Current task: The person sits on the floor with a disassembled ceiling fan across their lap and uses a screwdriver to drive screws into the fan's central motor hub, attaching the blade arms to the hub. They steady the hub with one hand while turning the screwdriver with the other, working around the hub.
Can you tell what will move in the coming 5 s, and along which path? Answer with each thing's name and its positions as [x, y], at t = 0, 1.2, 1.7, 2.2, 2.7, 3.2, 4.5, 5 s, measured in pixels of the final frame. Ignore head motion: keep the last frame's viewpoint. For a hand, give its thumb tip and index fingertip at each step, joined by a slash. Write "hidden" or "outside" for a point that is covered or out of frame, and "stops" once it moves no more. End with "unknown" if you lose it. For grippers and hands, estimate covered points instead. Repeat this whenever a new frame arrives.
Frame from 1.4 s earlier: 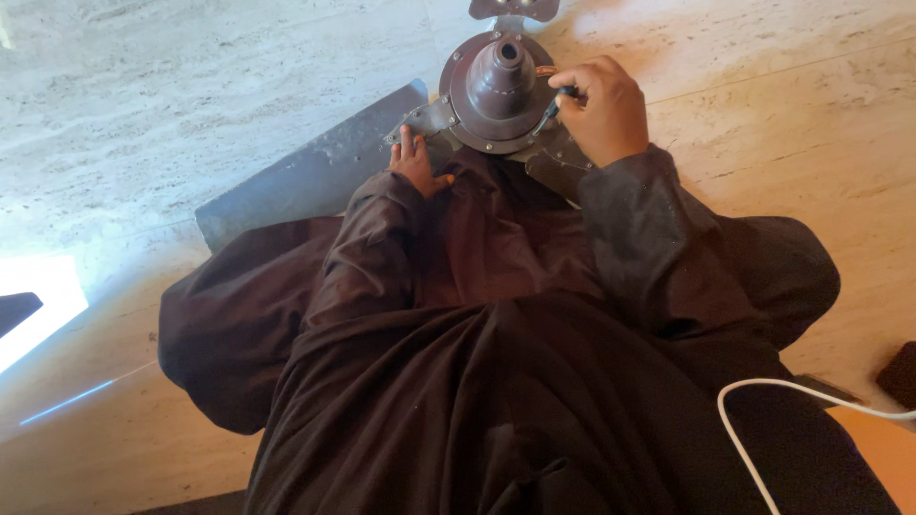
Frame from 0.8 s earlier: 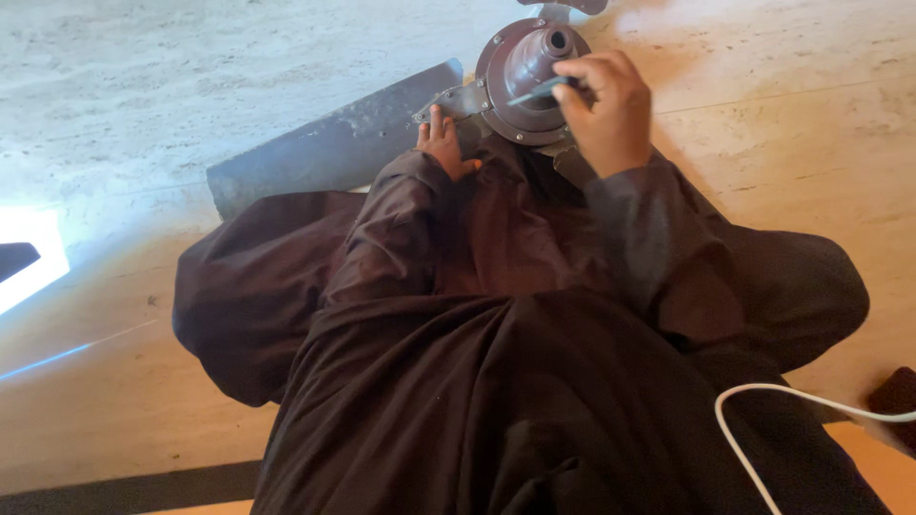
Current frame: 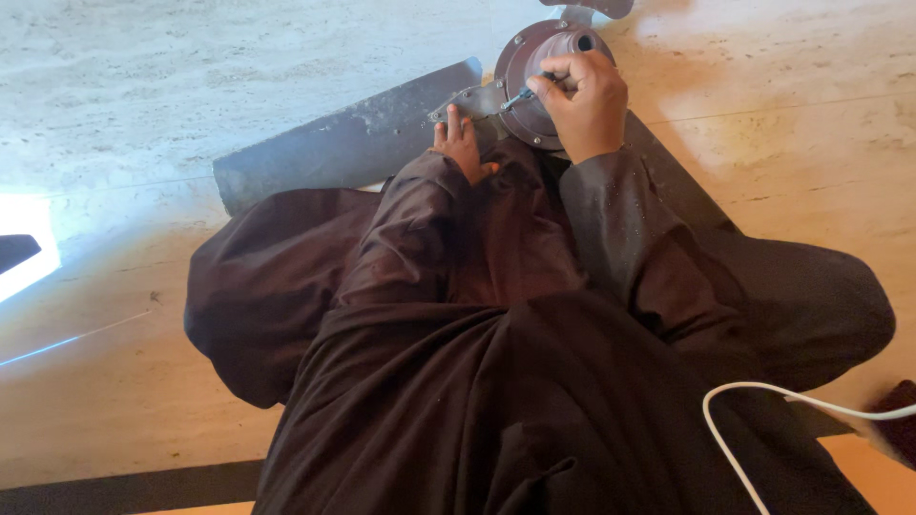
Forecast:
small green-handled screwdriver: [530, 93] [519, 88] [526, 88] [528, 90] [524, 91] [517, 92] [507, 97] [504, 98]
left hand: [505, 168]/[466, 108] [505, 167]/[465, 108] [506, 169]/[468, 109] [498, 177]/[468, 126] [508, 219]/[489, 181] [508, 214]/[488, 179] stops
right hand: [533, 81]/[549, 70] [537, 81]/[521, 67] [538, 87]/[532, 65] [536, 88]/[538, 66] [534, 90]/[534, 67] [527, 91]/[527, 69] [517, 89]/[520, 74] [515, 95]/[515, 79]

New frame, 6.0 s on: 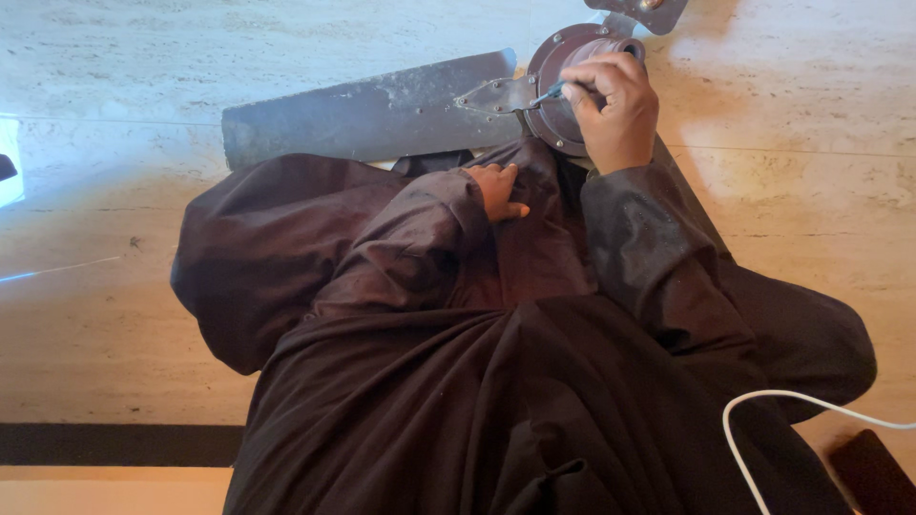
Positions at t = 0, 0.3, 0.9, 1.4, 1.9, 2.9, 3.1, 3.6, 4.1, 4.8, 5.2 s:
small green-handled screwdriver: [554, 93] [556, 92] [556, 93] [556, 88] [555, 89] [555, 90] [556, 89] [557, 88] [557, 90] [554, 60] [548, 67]
right hand: [567, 91]/[571, 72] [568, 88]/[572, 70] [574, 92]/[560, 72] [566, 91]/[574, 65] [563, 90]/[567, 68] [563, 91]/[569, 70] [569, 89]/[571, 68] [566, 94]/[570, 70] [566, 88]/[572, 65] [577, 56]/[575, 37] [567, 65]/[563, 49]

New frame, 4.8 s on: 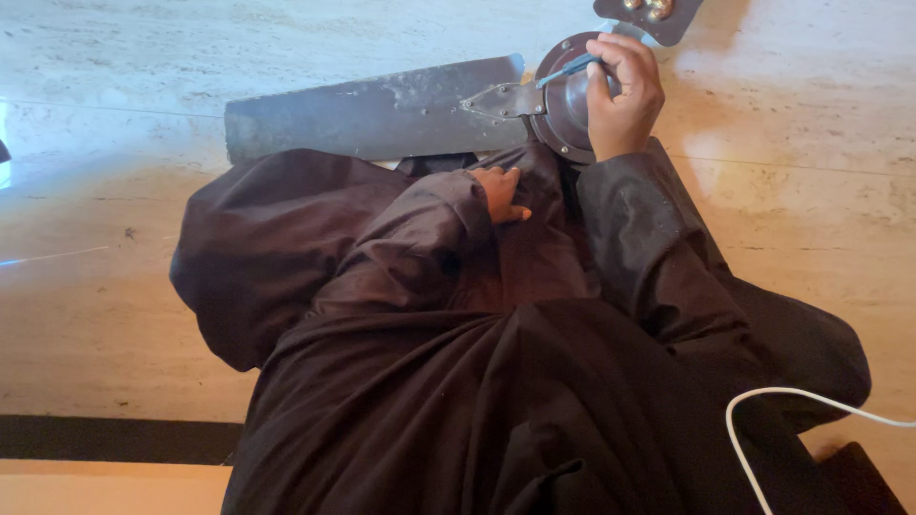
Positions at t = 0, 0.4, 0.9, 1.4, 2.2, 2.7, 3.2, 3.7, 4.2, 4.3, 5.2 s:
small green-handled screwdriver: [571, 69] [565, 76] [568, 70] [563, 72] [562, 64] [547, 71] stops
left hand: [527, 215]/[510, 177] [524, 217]/[511, 178] [524, 218]/[509, 179] [523, 219]/[509, 180] [524, 217]/[506, 179] [516, 207]/[499, 154] [503, 188]/[481, 131] [504, 189]/[486, 138] stops
right hand: [593, 66]/[594, 47] [584, 74]/[581, 59] [589, 71]/[589, 58] [585, 71]/[583, 59] [578, 64]/[583, 41] [556, 60]/[566, 45] [559, 59]/[571, 43] [561, 57]/[572, 38] [556, 60]/[569, 46] [557, 59]/[568, 45] [564, 61]/[566, 39]

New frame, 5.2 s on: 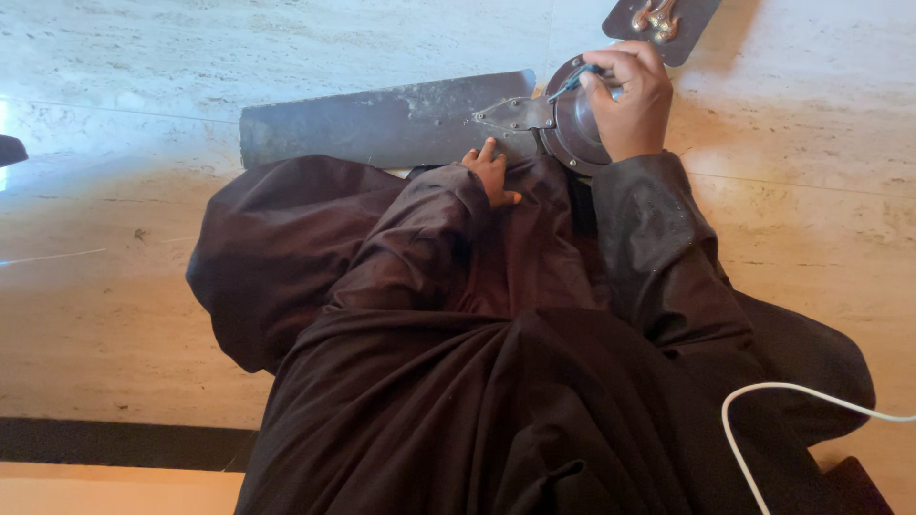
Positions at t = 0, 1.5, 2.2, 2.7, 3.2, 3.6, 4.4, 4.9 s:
small green-handled screwdriver: [572, 83] [575, 82] [570, 86] [572, 87] [572, 86] [577, 81] [573, 81] [610, 79]
left hand: [523, 200]/[504, 155] [523, 201]/[505, 154] [526, 201]/[504, 155] [526, 202]/[506, 157] [526, 202]/[506, 158] [526, 202]/[506, 158] [526, 201]/[507, 155] [528, 179]/[511, 154]
right hand: [587, 77]/[591, 56] [588, 78]/[591, 59] [582, 80]/[586, 66] [584, 84]/[588, 65] [584, 83]/[583, 66] [590, 80]/[589, 59] [583, 83]/[583, 66] [635, 76]/[633, 59]

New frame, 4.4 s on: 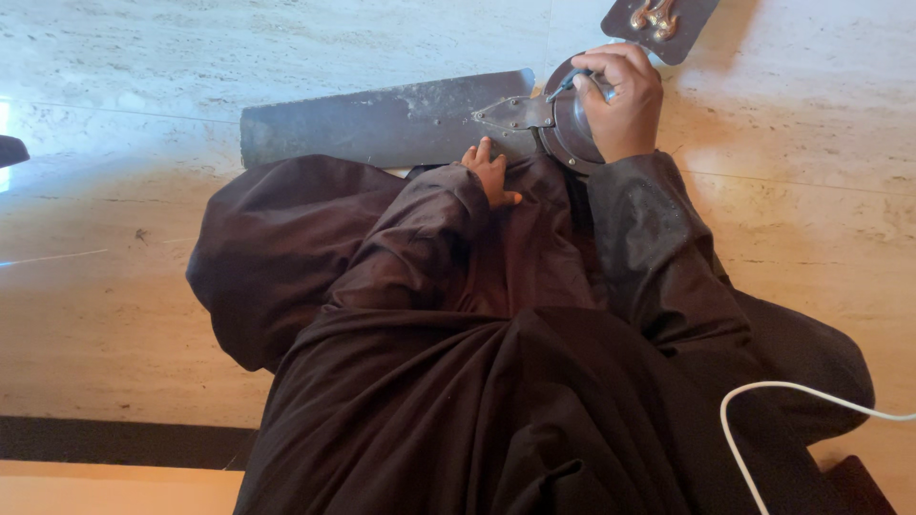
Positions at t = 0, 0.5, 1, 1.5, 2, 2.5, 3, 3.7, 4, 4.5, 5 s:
small green-handled screwdriver: [570, 82] [607, 79] [727, 162] [724, 149] [714, 148] [688, 147] [642, 110] [619, 118] [621, 114] [615, 116] [604, 116]
left hand: [524, 200]/[505, 154] [527, 179]/[510, 154] [554, 139]/[560, 93] [566, 128]/[573, 91] [566, 130]/[567, 93] [567, 130]/[571, 89] [561, 198]/[541, 145] [555, 168]/[566, 116] [551, 166]/[569, 115] [552, 166]/[568, 115] [578, 127]/[582, 109]
right hand: [580, 83]/[580, 66] [631, 76]/[629, 59] [757, 143]/[773, 131] [743, 142]/[755, 128] [732, 142]/[742, 130] [705, 145]/[716, 128] [657, 111]/[666, 90] [631, 117]/[630, 94] [636, 114]/[636, 90] [628, 116]/[627, 93] [611, 113]/[616, 101]

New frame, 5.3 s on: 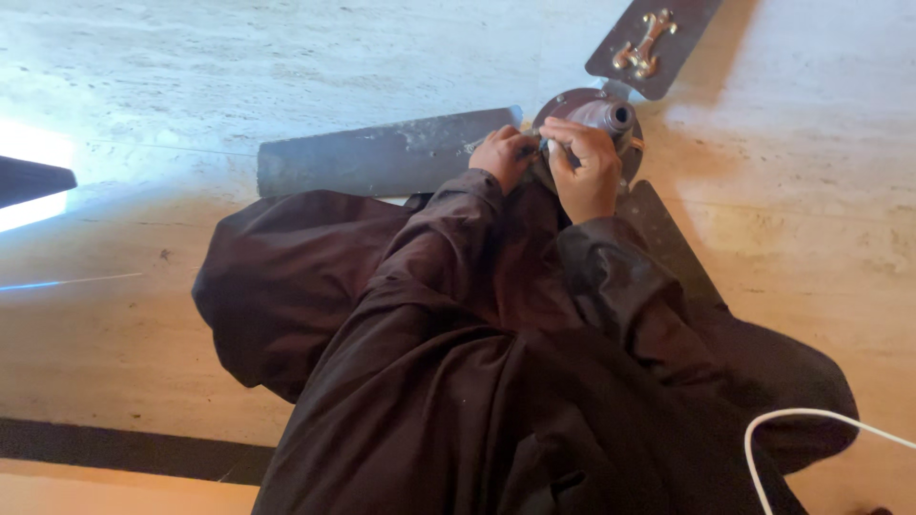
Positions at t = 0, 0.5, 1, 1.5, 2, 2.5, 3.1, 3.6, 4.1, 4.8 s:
small green-handled screwdriver: [544, 142] [544, 145] [545, 144] [548, 145] [556, 143] [577, 136] [606, 128] [605, 128] [593, 129] [604, 120]
left hand: [543, 152]/[544, 138] [545, 155]/[541, 144] [542, 157]/[541, 144] [547, 151]/[539, 144] [545, 155]/[541, 147] [552, 143]/[549, 130] [554, 145]/[556, 130] [557, 148]/[558, 135] [554, 150]/[552, 133] [559, 118]/[553, 114]
right hand: [552, 141]/[546, 129] [547, 143]/[551, 130] [555, 143]/[553, 130] [546, 145]/[551, 131] [568, 138]/[569, 127] [596, 128]/[598, 119] [627, 121]/[630, 110] [623, 121]/[627, 111] [607, 122]/[612, 113] [620, 115]/[625, 105]

